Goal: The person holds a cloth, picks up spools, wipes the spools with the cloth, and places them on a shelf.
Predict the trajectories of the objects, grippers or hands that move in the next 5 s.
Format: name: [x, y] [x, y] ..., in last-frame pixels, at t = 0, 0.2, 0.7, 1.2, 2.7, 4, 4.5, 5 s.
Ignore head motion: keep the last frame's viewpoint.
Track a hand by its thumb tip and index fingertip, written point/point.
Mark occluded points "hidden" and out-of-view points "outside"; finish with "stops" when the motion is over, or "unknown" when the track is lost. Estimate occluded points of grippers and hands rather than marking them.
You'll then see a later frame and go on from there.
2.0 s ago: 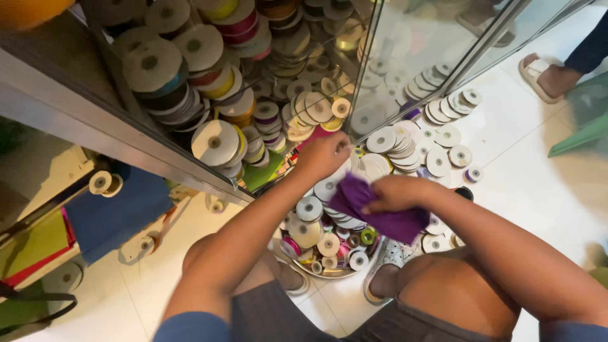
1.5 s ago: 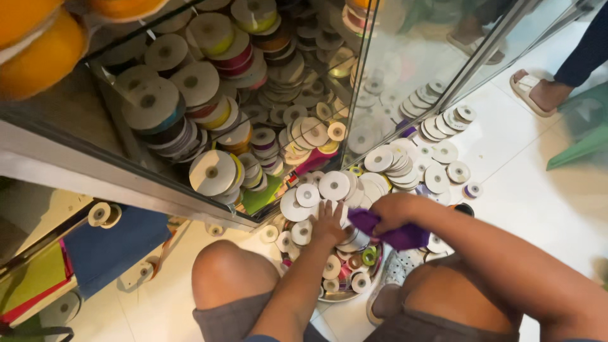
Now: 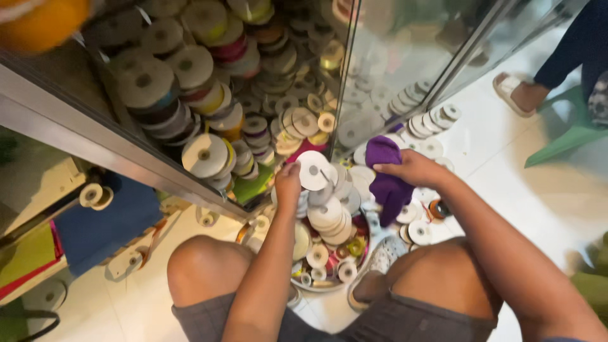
purple cloth: [388, 179] [367, 171] [311, 158] [311, 157] [360, 172] [373, 138] [332, 164] [344, 153]
white spool with purple ribbon: [313, 170] [320, 138] [294, 152] [306, 147] [324, 152] [307, 137] [321, 137] [302, 130]
left hand: [298, 165]/[300, 165] [294, 139]/[297, 138] [258, 137]/[302, 125] [277, 137]/[318, 117] [313, 150]/[321, 142] [295, 144]/[291, 140] [309, 154]/[313, 137] [290, 146]/[292, 132]
right hand: [378, 175]/[382, 179] [369, 132]/[362, 124] [315, 174]/[307, 158] [313, 176]/[307, 156] [371, 108]/[365, 108] [356, 141]/[354, 133] [340, 165]/[322, 147] [344, 159]/[332, 137]

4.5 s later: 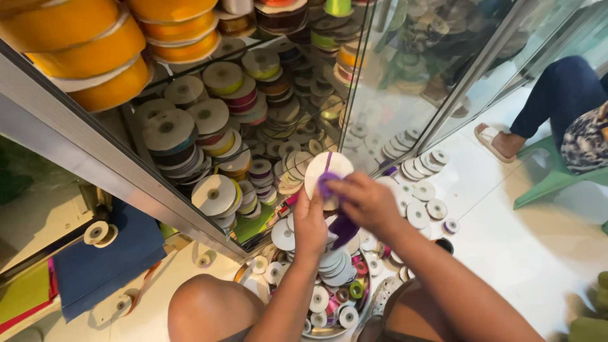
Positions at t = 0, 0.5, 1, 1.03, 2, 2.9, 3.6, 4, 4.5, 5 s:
purple cloth: [336, 204] [347, 193] [345, 209] [346, 209] [349, 211] [350, 217] [352, 221] [351, 208] [344, 239] [342, 219]
white spool with purple ribbon: [328, 179] [310, 173] [326, 175] [326, 174] [326, 183] [328, 208] [323, 186] [321, 200] [324, 190] [319, 196]
left hand: [315, 194]/[318, 179] [298, 187]/[299, 174] [316, 189]/[317, 171] [318, 190]/[318, 170] [318, 194]/[324, 182] [327, 204]/[331, 199] [310, 193]/[313, 183] [328, 196]/[324, 200] [316, 193]/[318, 190] [307, 196]/[313, 193]
right hand: [343, 205]/[327, 188] [347, 199]/[336, 180] [335, 197]/[329, 184] [337, 195]/[331, 183] [342, 190]/[338, 175] [335, 202]/[326, 183] [348, 190]/[348, 188] [340, 189]/[339, 187] [329, 218]/[337, 181] [330, 207]/[336, 181]

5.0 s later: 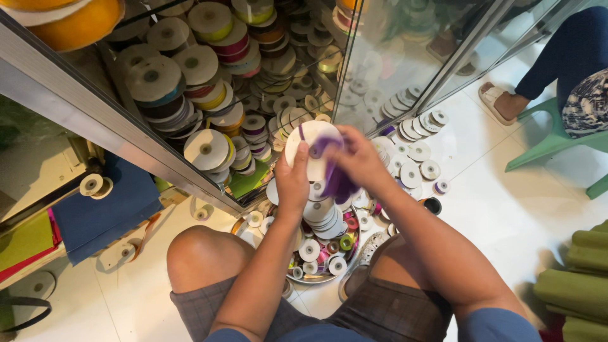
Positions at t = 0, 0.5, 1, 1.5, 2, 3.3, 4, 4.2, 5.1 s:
purple cloth: [336, 173] [347, 172] [347, 177] [359, 155] [348, 177] [372, 177] [366, 183] [373, 176] [370, 174]
white spool with purple ribbon: [313, 149] [302, 132] [318, 145] [318, 131] [334, 151] [255, 91] stops
left hand: [302, 149]/[308, 147] [297, 145]/[286, 136] [318, 149]/[315, 144] [313, 150]/[308, 136] [330, 167]/[336, 154] [296, 134]/[303, 141] [300, 118]/[283, 120] [300, 120]/[286, 110] [335, 203]/[332, 175]
right hand: [325, 161]/[332, 134] [341, 148]/[339, 120] [333, 160]/[339, 161] [364, 141]/[359, 131] [349, 151]/[346, 132] [356, 164]/[348, 152] [361, 163]/[354, 153] [363, 162]/[357, 151] [362, 162]/[363, 156]

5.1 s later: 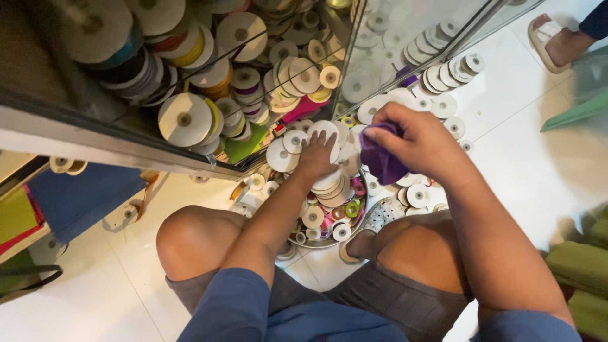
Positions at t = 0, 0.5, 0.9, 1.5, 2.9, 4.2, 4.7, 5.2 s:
purple cloth: [382, 157] [381, 148] [344, 146] [322, 128] [354, 157] [359, 158] [386, 107] [313, 164]
white ribbon spool: [323, 143] [329, 137] [332, 129] [310, 137] [322, 143] [328, 148] [280, 87] [298, 73]
left hand: [339, 171]/[337, 138] [347, 162]/[342, 132] [314, 113]/[344, 116] [284, 117]/[323, 109] [335, 148]/[330, 130] [336, 156]/[333, 138] [274, 109]/[273, 97] [281, 130]/[300, 111]
right hand: [373, 141]/[374, 133] [366, 127]/[366, 119] [332, 141]/[332, 131] [303, 119]/[310, 77] [338, 134]/[332, 122] [338, 132]/[334, 125] [409, 62]/[399, 93] [311, 120]/[287, 88]

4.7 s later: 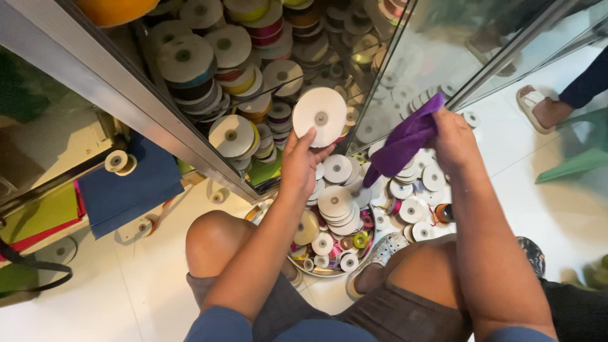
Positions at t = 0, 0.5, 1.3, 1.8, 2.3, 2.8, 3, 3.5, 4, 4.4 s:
purple cloth: [404, 141] [346, 175] [357, 177] [344, 154] [346, 173] [352, 169] [370, 150] [340, 139] [346, 157] [342, 112]
white ribbon spool: [319, 117] [338, 105] [304, 126] [333, 140] [334, 150] [335, 161] [334, 144] [337, 153] [340, 138] [333, 140]
left hand: [313, 133]/[311, 125] [319, 149]/[334, 136] [290, 132]/[281, 122] [316, 143]/[319, 136] [319, 159]/[355, 152] [346, 164]/[354, 154] [325, 149]/[328, 143] [320, 142]/[341, 139] [318, 126]/[344, 135] [312, 128]/[343, 123]
right hand: [425, 106]/[414, 131] [348, 140]/[333, 113] [383, 132]/[379, 133] [345, 180]/[343, 173] [336, 176]/[348, 125] [343, 154]/[351, 132] [375, 125]/[387, 134] [333, 161]/[337, 156] [334, 124]/[341, 117] [330, 140]/[325, 124]

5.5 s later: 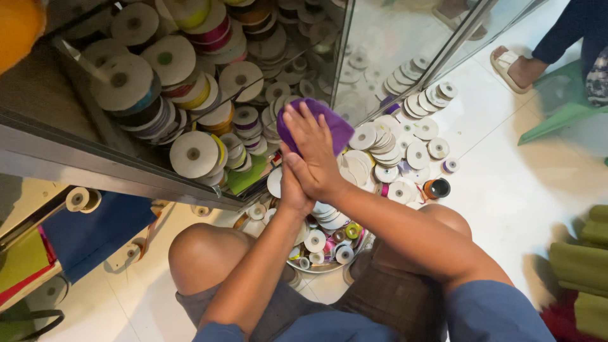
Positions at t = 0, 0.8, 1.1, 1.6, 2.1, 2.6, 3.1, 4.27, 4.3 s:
purple cloth: [318, 125] [336, 142] [319, 195] [318, 164] [328, 182] [318, 144] [323, 182] [323, 159] [322, 159]
white ribbon spool: hidden [299, 132] [301, 135] [305, 140] [310, 142] [302, 137] [295, 138] [314, 147] [314, 147]
left hand: [290, 147]/[311, 130] [268, 138]/[303, 132] [272, 140]/[302, 131] [278, 145]/[305, 136] [293, 148]/[308, 141] [282, 143]/[293, 135] [277, 137]/[280, 129] [303, 158]/[306, 149] [303, 158]/[305, 150]
right hand: [313, 130]/[307, 94] [289, 169]/[283, 156] [286, 158]/[287, 151] [297, 144]/[299, 137] [309, 133]/[309, 123] [293, 168]/[292, 162] [305, 150]/[310, 148] [322, 134]/[323, 126] [321, 134]/[322, 127]

